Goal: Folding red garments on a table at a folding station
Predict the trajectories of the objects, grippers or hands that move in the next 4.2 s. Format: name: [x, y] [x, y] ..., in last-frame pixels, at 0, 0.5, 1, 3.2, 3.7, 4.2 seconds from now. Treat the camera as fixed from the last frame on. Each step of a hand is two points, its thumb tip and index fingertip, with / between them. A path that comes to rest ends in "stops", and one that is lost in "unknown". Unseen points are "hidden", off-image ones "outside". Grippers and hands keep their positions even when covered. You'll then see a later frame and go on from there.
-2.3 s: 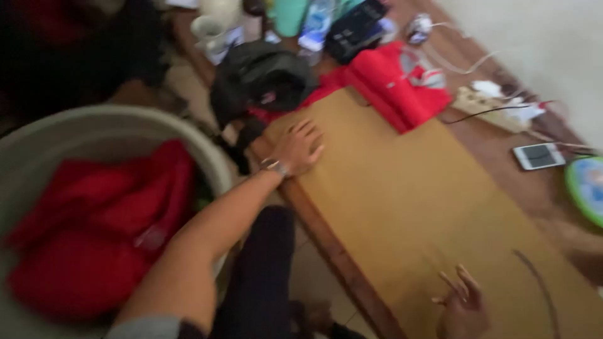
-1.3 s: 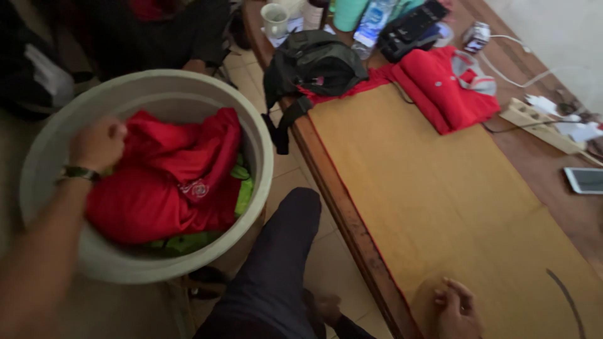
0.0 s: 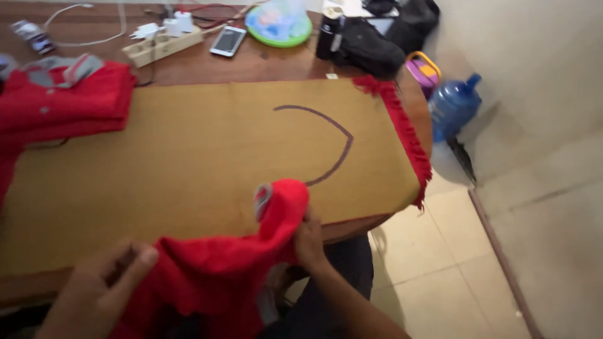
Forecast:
red polo shirt with grey collar: [212, 273] [226, 267] [241, 250] [292, 244] [357, 262] [292, 135]
left hand: [152, 255]/[145, 276] [210, 266]/[204, 252] [186, 256]/[199, 234] [194, 246]/[202, 238] [262, 256]/[260, 257] [129, 166]/[145, 166]
right hand: [291, 222]/[286, 211] [246, 273]/[254, 232] [329, 224]/[326, 213] unknown

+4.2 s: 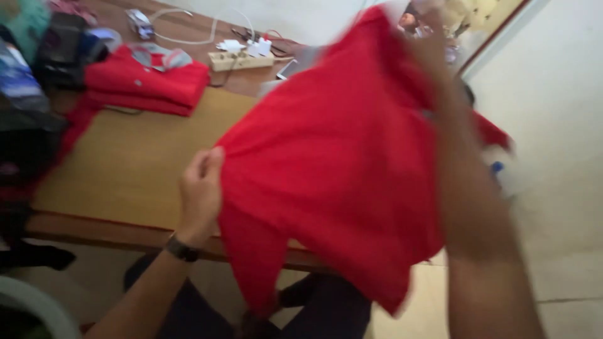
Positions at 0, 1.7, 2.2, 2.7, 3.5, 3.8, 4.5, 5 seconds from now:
red polo shirt with grey collar: [344, 169] [336, 241] [312, 247] [438, 255] [279, 164] stops
clear water bottle with blue label: [16, 77] [16, 77] [16, 77] [16, 77] [16, 77] outside outside [106, 48]
right hand: [403, 29]/[416, 22] [396, 178]/[392, 175] outside unknown

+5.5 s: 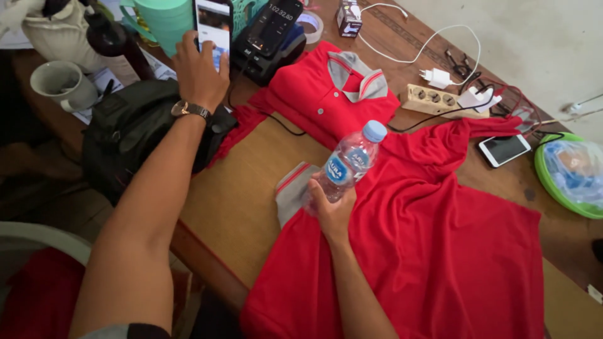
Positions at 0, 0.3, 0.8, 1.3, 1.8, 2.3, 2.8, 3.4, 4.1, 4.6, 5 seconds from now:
left hand: [225, 51]/[211, 44] [229, 43]/[214, 14] [234, 35]/[212, 6] [216, 58]/[203, 44] [208, 57]/[192, 50] [217, 56]/[196, 53] [217, 61]/[196, 53] [214, 56]/[196, 52] [227, 46]/[200, 15] [229, 40]/[203, 9] [205, 45]/[191, 36]
right hand: [313, 180]/[317, 177] [313, 179]/[316, 177] [313, 179]/[316, 175] [315, 178]/[318, 175] [316, 176]/[319, 172] [316, 175]/[319, 171] [317, 175]/[324, 168] [317, 175]/[325, 167] [317, 176]/[320, 172] [317, 175]/[323, 169] [317, 175]/[324, 168]

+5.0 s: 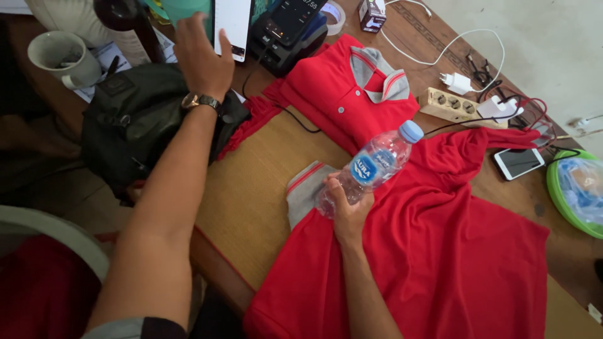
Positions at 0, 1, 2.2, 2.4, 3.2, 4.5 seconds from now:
left hand: [222, 28]/[208, 16] [207, 33]/[208, 24] [214, 41]/[206, 40] [210, 42]/[206, 42] [207, 44]/[206, 42] [237, 45]/[242, 10]

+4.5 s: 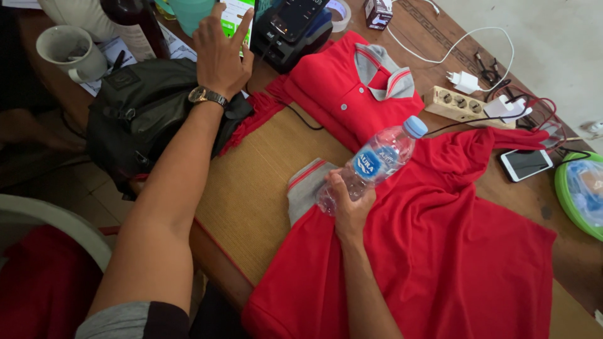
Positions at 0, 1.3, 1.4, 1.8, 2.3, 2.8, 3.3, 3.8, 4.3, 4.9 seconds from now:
left hand: [243, 42]/[249, 7] [218, 29]/[214, 9] [216, 30]/[213, 8] [209, 26]/[212, 7] [211, 27]/[213, 11] [214, 28]/[214, 13] [215, 28]/[216, 14] [217, 28]/[218, 14] [221, 29]/[219, 12] [240, 36]/[243, 7]

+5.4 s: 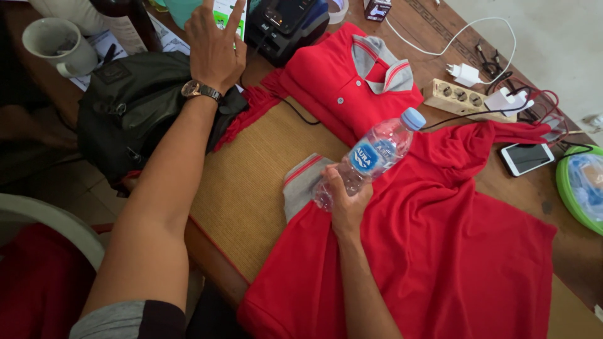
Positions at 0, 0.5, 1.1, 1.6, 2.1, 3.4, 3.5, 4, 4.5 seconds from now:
left hand: [235, 33]/outside [232, 29]/outside [235, 25]/outside [237, 22]/[238, 9] [246, 18]/outside stops

